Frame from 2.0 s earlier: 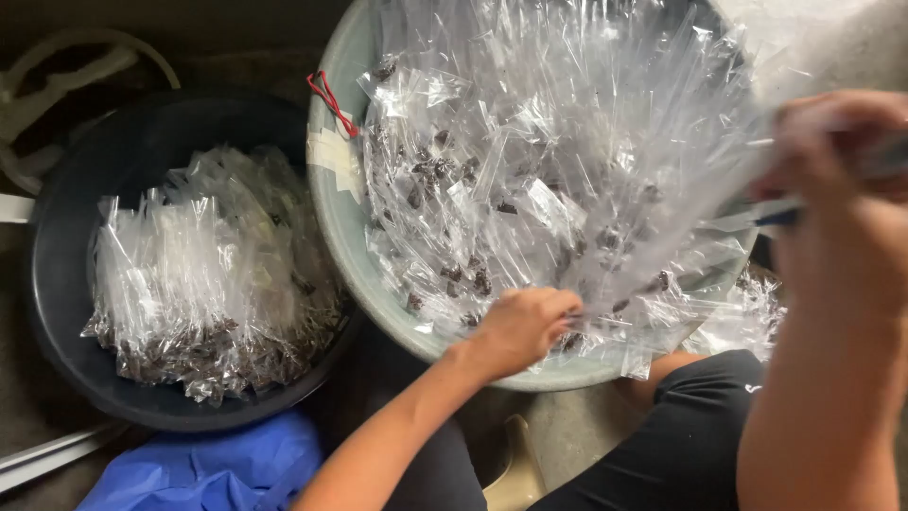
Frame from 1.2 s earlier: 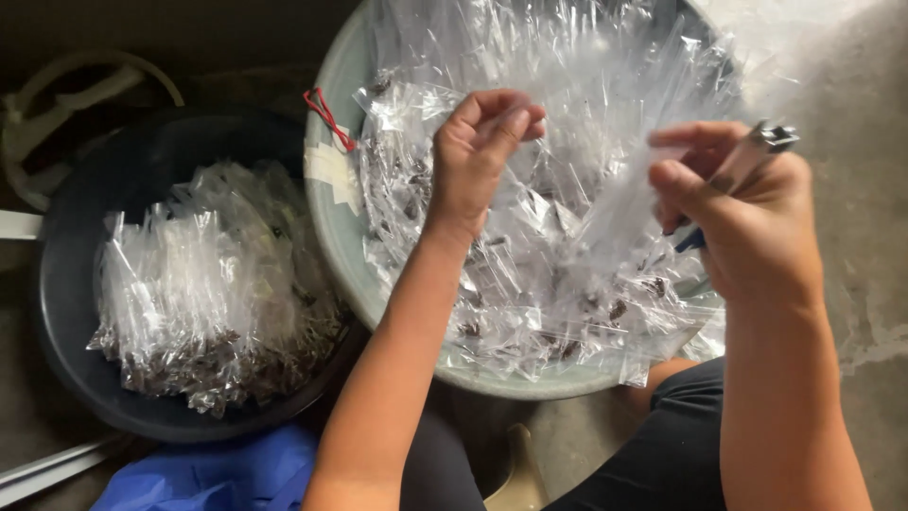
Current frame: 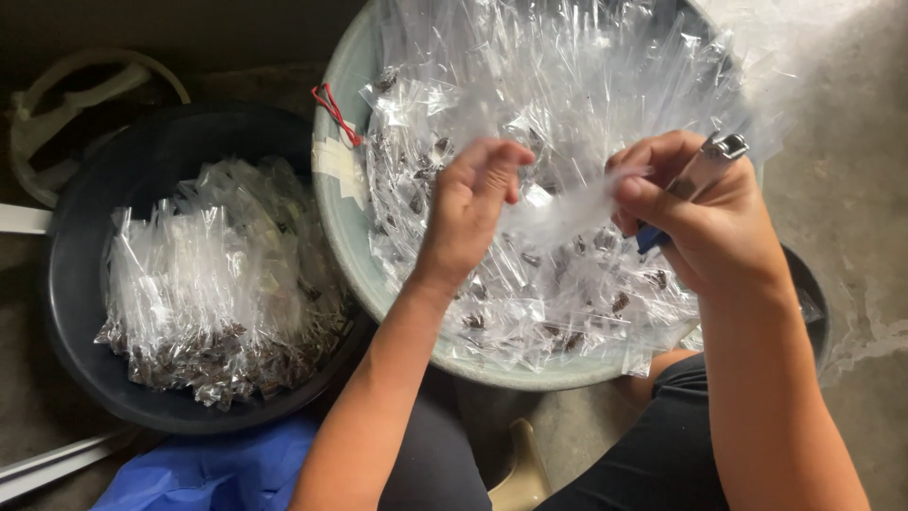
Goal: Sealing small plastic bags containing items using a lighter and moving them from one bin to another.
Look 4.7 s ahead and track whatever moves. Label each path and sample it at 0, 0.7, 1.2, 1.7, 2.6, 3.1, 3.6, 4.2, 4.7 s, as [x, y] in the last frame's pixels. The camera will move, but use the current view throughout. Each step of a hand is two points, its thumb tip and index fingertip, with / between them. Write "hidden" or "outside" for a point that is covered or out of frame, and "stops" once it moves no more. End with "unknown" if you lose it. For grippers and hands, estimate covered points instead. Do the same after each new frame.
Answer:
green and blue metal stapler: [692, 182] [699, 170] [618, 197] [710, 152] [714, 175] [743, 162] [645, 180] [620, 188] [610, 172]
bunch of clear plastic bags: [567, 216] [576, 229] [561, 248] [319, 232] hidden hidden hidden hidden hidden
bunch of clear plastic bags: hidden hidden hidden hidden hidden [657, 178] [570, 210] [541, 203] [533, 211]
left hand: [508, 156]/[531, 164] [580, 233]/[596, 264] [578, 253]/[571, 276] [335, 292]/[336, 279] [487, 101]/[452, 75] [488, 64]/[507, 58] [471, 106]/[483, 99] [490, 152]/[487, 123] [485, 195]/[490, 165]
right hand: [623, 190]/[624, 187] [634, 164]/[625, 132] [630, 127]/[587, 181] [691, 101]/[682, 129] [653, 170]/[644, 157] [677, 145]/[676, 136] [585, 174]/[586, 158] [568, 163]/[565, 165] [580, 136]/[567, 137]

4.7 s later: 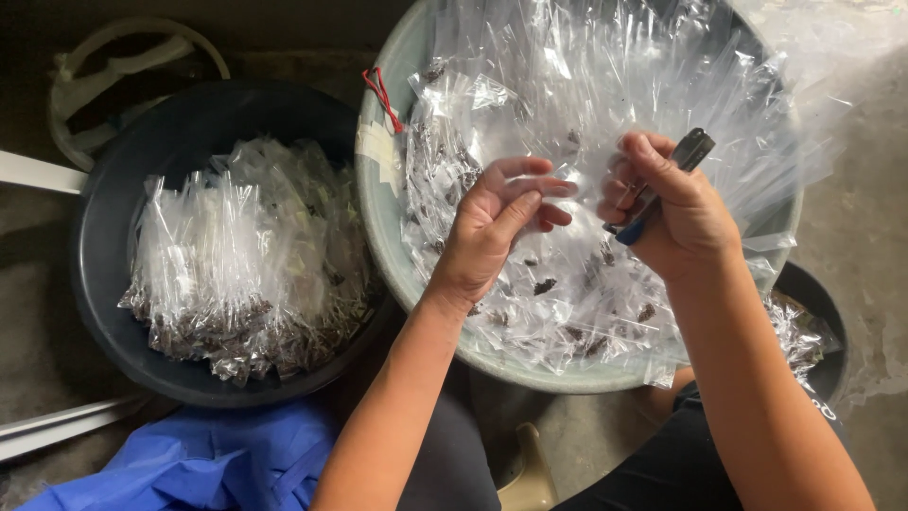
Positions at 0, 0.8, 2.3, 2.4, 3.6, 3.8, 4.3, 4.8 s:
green and blue metal stapler: [664, 180] [691, 204] [838, 181] [784, 186] [658, 190] [729, 171] [677, 176] [686, 161]
bunch of clear plastic bags: [579, 213] [592, 230] [695, 197] [659, 214] [604, 246] [621, 274] [280, 235] hidden
left hand: [539, 191]/[547, 161] [587, 212]/[567, 208] [564, 136]/[563, 143] [590, 138]/[584, 137] [620, 248]/[614, 270] [616, 315]/[594, 337] [305, 283]/[279, 265] [501, 151]/[494, 110]
right hand: [638, 142]/[623, 141] [619, 214]/[602, 162] [760, 162]/[774, 155] [707, 178]/[723, 187] [666, 120]/[636, 184] [753, 95]/[720, 170] [634, 171]/[640, 174] [656, 132]/[668, 133]

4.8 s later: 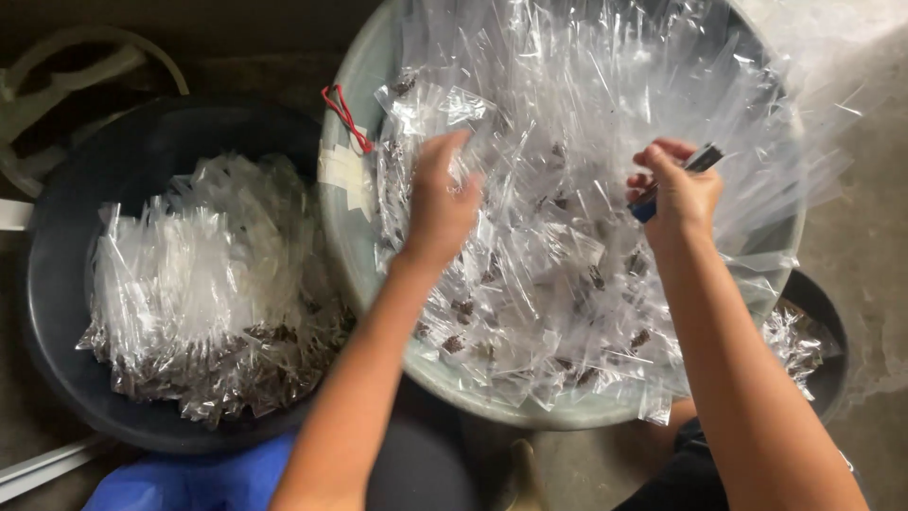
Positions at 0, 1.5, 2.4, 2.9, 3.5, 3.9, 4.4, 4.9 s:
green and blue metal stapler: [678, 177] [643, 250] [730, 223] [728, 257] [828, 225] [869, 234] [726, 238] [796, 235]
bunch of clear plastic bags: hidden [547, 265] [603, 252] [595, 283] [654, 284] [695, 208] [615, 263] [644, 273]
left hand: [476, 176]/[467, 133] [525, 186]/[534, 187] [570, 268]/[581, 243] [526, 235]/[563, 237] [618, 360]/[621, 354] [482, 194]/[477, 178] [604, 226]/[600, 210] [529, 237]/[537, 208]
right hand: [645, 146]/[658, 147] [567, 242]/[570, 233] [667, 216]/[642, 153] [642, 270]/[638, 260] [731, 213]/[747, 205] [753, 194]/[776, 192] [642, 239]/[646, 253] [685, 234]/[695, 226]

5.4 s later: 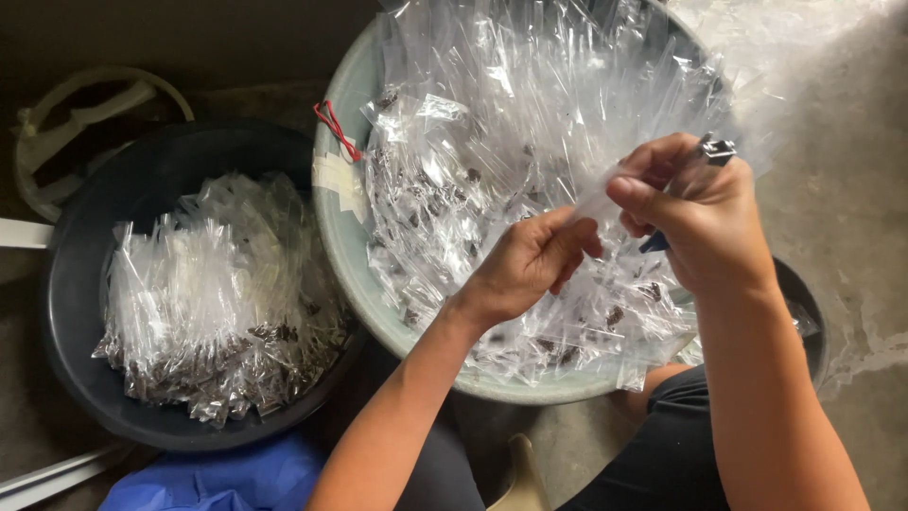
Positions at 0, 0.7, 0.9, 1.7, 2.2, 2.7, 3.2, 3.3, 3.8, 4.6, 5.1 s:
green and blue metal stapler: [691, 180] [617, 192] [630, 184] [648, 174] [657, 169] [621, 89] [705, 125] [691, 151] [663, 200] [677, 197] [826, 186]
bunch of clear plastic bags: [575, 230] [541, 246] [564, 286] [249, 277] hidden hidden hidden hidden hidden hidden hidden
bunch of clear plastic bags: hidden hidden hidden hidden hidden hidden [588, 153] [582, 182] [563, 221] [590, 243] [701, 158]
left hand: [587, 230]/[601, 251] [559, 244]/[552, 273] [577, 288]/[569, 316] [294, 315]/[228, 299] [280, 278]/[210, 258] [538, 134]/[507, 124] [476, 92]/[479, 81] [463, 101]/[457, 94] [480, 125]/[498, 122] [609, 204]/[597, 136] [488, 168]/[472, 142]
right hand: [613, 187]/[630, 181] [622, 133]/[577, 173] [632, 121]/[616, 188] [690, 149]/[682, 176] [619, 169]/[616, 174] [588, 80]/[596, 82] [638, 115]/[636, 119] [621, 149]/[624, 154] [596, 199]/[600, 192] [609, 199]/[611, 209] [790, 147]/[814, 149]

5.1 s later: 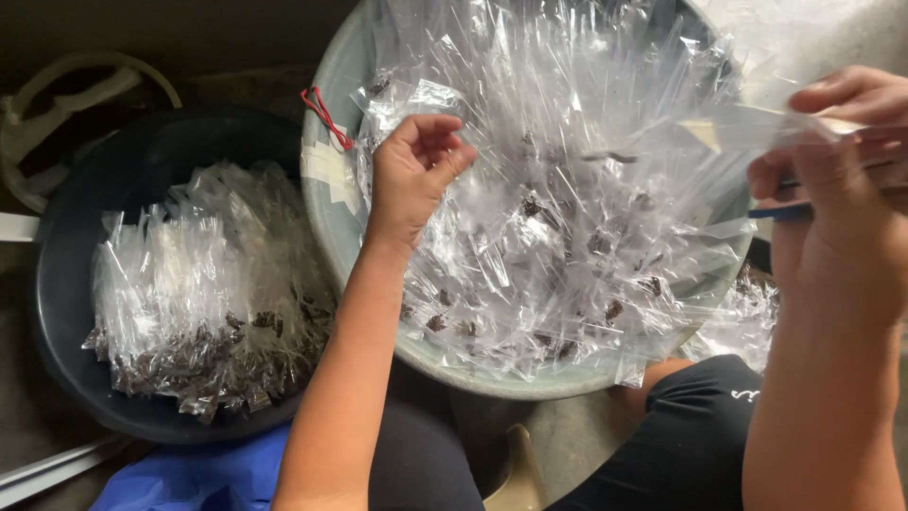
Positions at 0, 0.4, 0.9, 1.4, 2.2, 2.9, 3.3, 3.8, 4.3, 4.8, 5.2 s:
green and blue metal stapler: [837, 173] [775, 176] [834, 172] [776, 172] [700, 191] [703, 168] [624, 192] [845, 154] [690, 214] [821, 186] [663, 192]
bunch of clear plastic bags: [702, 142] [637, 197] [688, 180] [641, 191] [587, 228] [570, 228] [553, 251] [257, 211] hidden hidden hidden
bunch of clear plastic bags: hidden hidden hidden hidden hidden hidden hidden hidden hidden [702, 202] [591, 231]
left hand: [477, 153]/[461, 125] [504, 168]/[451, 109] [511, 140]/[481, 118] [508, 101]/[501, 102] [561, 196]/[564, 192] [577, 235]/[588, 265] [574, 244]/[570, 275] [297, 285]/[304, 278] [418, 267]/[409, 244] [567, 193]/[549, 179] [587, 217]/[533, 142]
right hand: [800, 130]/[825, 133] [686, 158]/[720, 151] [748, 147]/[784, 143] [684, 165]/[709, 156] [626, 195]/[641, 212] [642, 144]/[650, 128] [624, 130]/[577, 177] [799, 110]/[798, 143] [652, 220]/[658, 223] [755, 159]/[749, 171] [605, 187]/[597, 177]

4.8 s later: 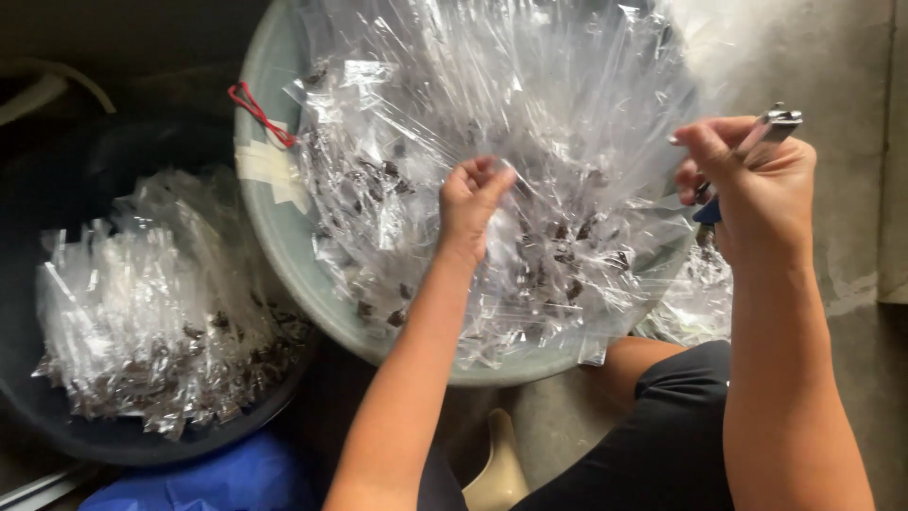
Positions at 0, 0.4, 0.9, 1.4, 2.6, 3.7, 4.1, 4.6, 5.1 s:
green and blue metal stapler: [749, 153] [593, 171] [590, 180] [760, 163] [625, 158] [641, 135] [551, 171] [654, 126] [534, 121]
bunch of clear plastic bags: [638, 177] [525, 217] [524, 233] [625, 168] [511, 208] [511, 228] [495, 247] [158, 224] hidden
left hand: [514, 177]/[496, 163] [518, 203]/[460, 128] [515, 229]/[531, 202] [451, 202]/[452, 190] [453, 159]/[470, 148] [517, 218]/[535, 249] [512, 239]/[521, 267] [214, 280]/[216, 283] [277, 197]/[241, 170]
right hand: [685, 130]/[682, 142] [533, 170]/[529, 159] [526, 194]/[531, 174] [680, 159]/[696, 149] [578, 132]/[583, 127] [571, 118]/[581, 86] [539, 105]/[515, 170] [611, 96]/[615, 122] [525, 142]/[522, 133]

